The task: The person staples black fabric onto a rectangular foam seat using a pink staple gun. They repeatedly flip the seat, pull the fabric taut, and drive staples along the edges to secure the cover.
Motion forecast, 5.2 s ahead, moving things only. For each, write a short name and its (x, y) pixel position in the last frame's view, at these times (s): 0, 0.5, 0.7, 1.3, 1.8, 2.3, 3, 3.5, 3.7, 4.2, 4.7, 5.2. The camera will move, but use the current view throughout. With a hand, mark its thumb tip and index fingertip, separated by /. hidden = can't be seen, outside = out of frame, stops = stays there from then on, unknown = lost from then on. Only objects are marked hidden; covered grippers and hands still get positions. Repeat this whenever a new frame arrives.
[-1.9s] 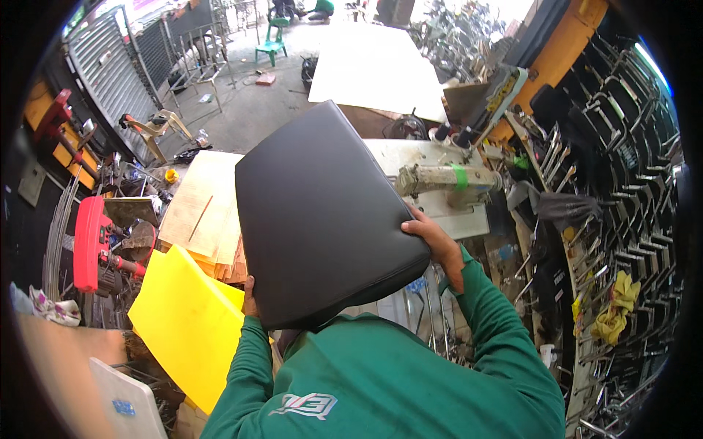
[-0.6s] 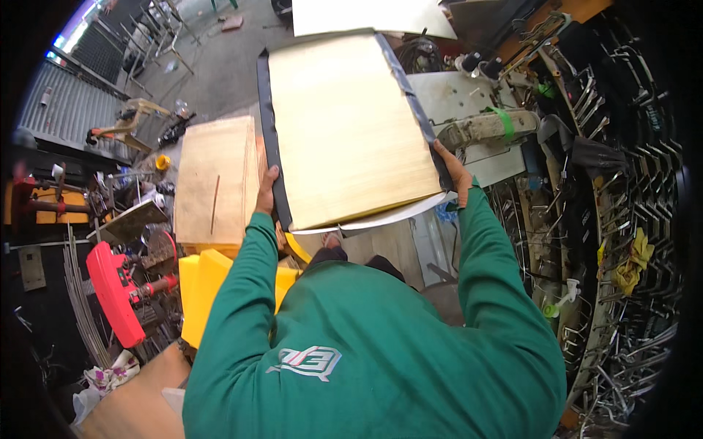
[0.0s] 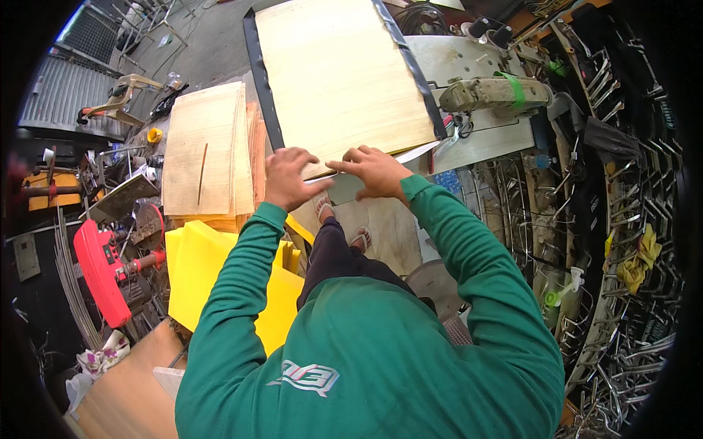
black-covered foam seat with plywood back: (343, 79) (339, 76) (342, 74) (351, 81) (356, 69) (353, 69) (355, 65) (353, 72) (355, 59) (351, 61) (347, 63) (343, 77)
pink stapler: hidden hidden hidden (453, 127) (453, 127) (446, 128) (446, 136) (446, 136) (446, 136) (437, 151) (379, 169) (401, 180)
left hand: (319, 176)/(313, 160) (323, 178)/(310, 171) (340, 171)/(325, 162) (369, 157)/(355, 156) (363, 148)/(354, 139) (353, 144)/(367, 90) (361, 148)/(369, 126) (361, 148)/(354, 145) (358, 140)/(367, 112) unknown
right hand: (361, 196)/(330, 168) (337, 166)/(338, 159) (342, 166)/(340, 157) (388, 153)/(386, 146) (381, 143)/(381, 137) (443, 135)/(448, 138) (378, 153)/(375, 141) (374, 143)/(379, 139) (386, 136)/(388, 133) (435, 142)/(437, 145) (367, 163)/(377, 162) (381, 176)/(382, 160)

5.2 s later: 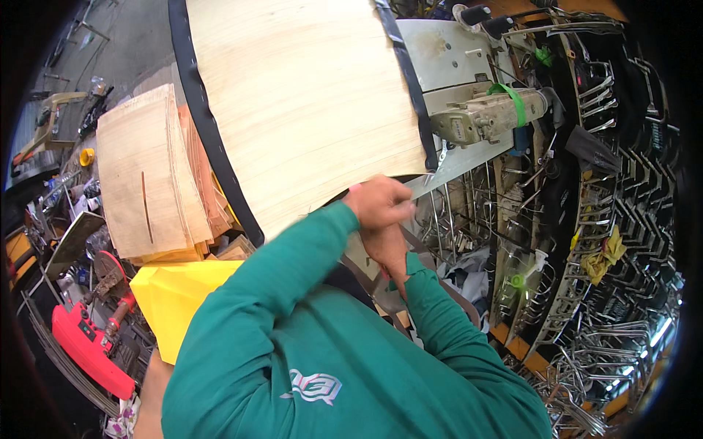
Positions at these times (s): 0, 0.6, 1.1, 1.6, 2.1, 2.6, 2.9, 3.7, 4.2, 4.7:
black-covered foam seat with plywood back: (308, 99) (308, 99) (308, 73) (325, 64) (314, 70) (302, 74) (300, 71) (278, 79) stops
pink stapler: (380, 214) (400, 212) (404, 184) (413, 170) (409, 180) (392, 183) (390, 199) (393, 208) (447, 192) hidden
left hand: (430, 215)/(414, 217) (418, 266)/(414, 248) (319, 211)/(331, 173) (375, 189)/(369, 179) (375, 175)/(394, 159) (373, 166)/(397, 140) (375, 165)/(398, 145) (464, 273)/(462, 263) (411, 216)/(401, 201) outside
right hand: (360, 218)/(360, 199) (386, 218)/(399, 208) (392, 202)/(405, 175) (386, 188)/(388, 183) (405, 178)/(409, 171) (391, 183)/(396, 177) (384, 199)/(386, 198) (388, 222)/(381, 209) (482, 171)/(451, 160) (372, 204)/(374, 199)

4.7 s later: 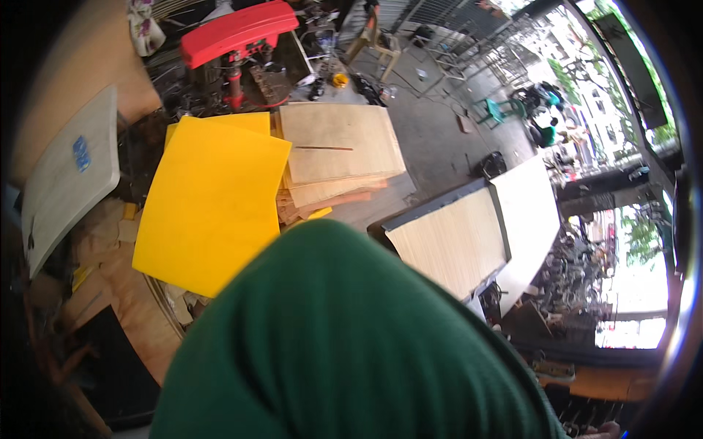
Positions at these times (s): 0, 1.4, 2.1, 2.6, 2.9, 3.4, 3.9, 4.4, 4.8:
pink stapler: hidden (322, 329) (264, 274) (246, 284) (232, 291) (228, 317) (222, 311) (210, 320) (213, 322)
left hand: outside/(540, 435) (151, 343)/(151, 341) unknown
right hand: (422, 318)/(415, 322) (313, 324)/(312, 330) (247, 267)/(253, 277) (224, 290)/(237, 300) (214, 283)/(232, 295) (205, 309)/(223, 330) (202, 300)/(219, 318) (194, 310)/(199, 329) (199, 313)/(203, 328)

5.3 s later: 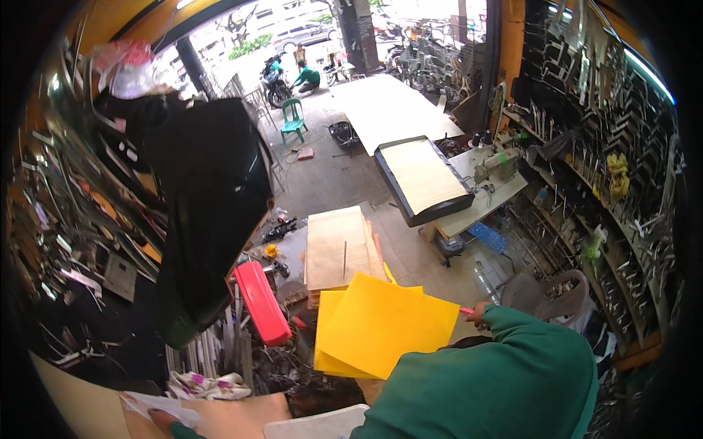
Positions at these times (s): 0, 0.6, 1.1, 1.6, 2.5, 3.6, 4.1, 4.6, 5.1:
pink stapler: (469, 312) (397, 338) (451, 342) (500, 267) (503, 227) (486, 166) (488, 153) (476, 174) (483, 216)
strip of staples: hidden (353, 398) (420, 364) (483, 320) (500, 248) (477, 177) (480, 166) hidden hidden
left hand: (157, 406)/(152, 409) (357, 388)/(351, 383) (451, 347)/(444, 351) (491, 312)/(475, 312) (495, 248)/(491, 241) (475, 173)/(477, 172) (479, 167)/(478, 161) (467, 172)/(470, 176) (449, 211)/(446, 206)
right hand: (465, 321)/(475, 323) (405, 343)/(398, 335) (461, 344)/(454, 341) (502, 258)/(489, 265) (501, 202)/(495, 213) (493, 150)/(483, 153) (495, 140)/(484, 141) (477, 178)/(475, 174) (475, 219)/(478, 215)

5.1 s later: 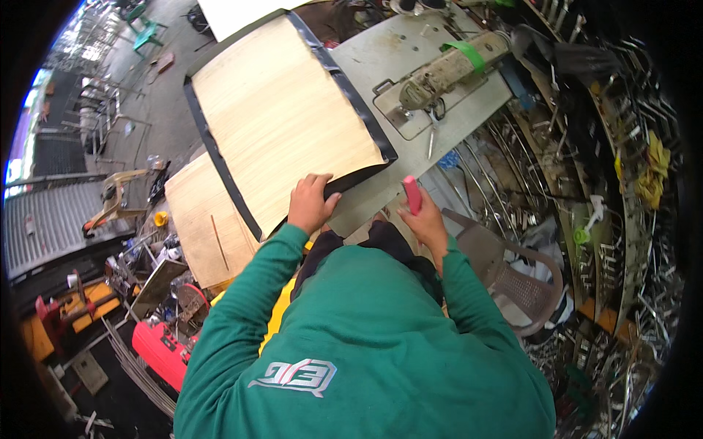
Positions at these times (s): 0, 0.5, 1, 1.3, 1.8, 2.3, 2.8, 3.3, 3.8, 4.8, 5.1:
pink stapler: (414, 200) (375, 163) (386, 156) (360, 196) (361, 188) (380, 207) (399, 225) (379, 181) (396, 208) (393, 172) (396, 187)
left hand: (339, 196)/(331, 180) (354, 185)/(349, 174) (355, 173)/(364, 138) (352, 173)/(366, 141) (401, 198)/(392, 198) (388, 183)/(379, 179) (376, 170)/(366, 164) (384, 151)/(383, 144) (402, 165)/(392, 149) (422, 180)/(417, 171) (440, 201)/(434, 194)
right hand: (396, 209)/(405, 193) (372, 175)/(371, 159) (368, 169)/(379, 162) (352, 199)/(365, 198) (353, 201)/(360, 188) (370, 215)/(374, 214) (392, 218)/(394, 225) (375, 188)/(384, 184) (391, 211)/(396, 210) (392, 191)/(399, 183) (394, 200)/(402, 187)

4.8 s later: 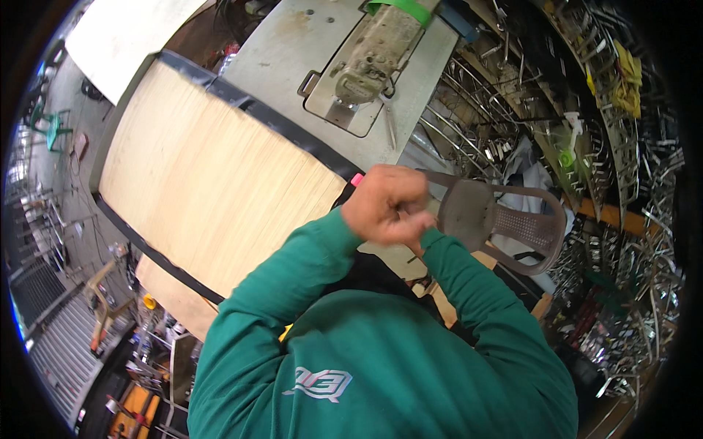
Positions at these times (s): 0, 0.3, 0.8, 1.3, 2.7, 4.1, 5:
black-covered foam seat with plywood back: (214, 176) (214, 176) (214, 176) (214, 176) (240, 200) (237, 222) (233, 192)
pink stapler: (359, 181) (369, 196) (355, 203) (370, 187) (399, 230) (340, 244) (370, 233)
left hand: (406, 198)/(395, 188) (440, 228)/(429, 217) (438, 283)/(417, 275) (240, 249)/(234, 253) (333, 246)/(310, 249) (401, 248)/(390, 250) (307, 217)/(295, 214)
right hand: (368, 204)/(371, 190) (373, 212)/(375, 192) (359, 225)/(361, 202) (348, 200)/(360, 162) (394, 241)/(393, 224) (366, 252)/(358, 236) (370, 241)/(368, 228)

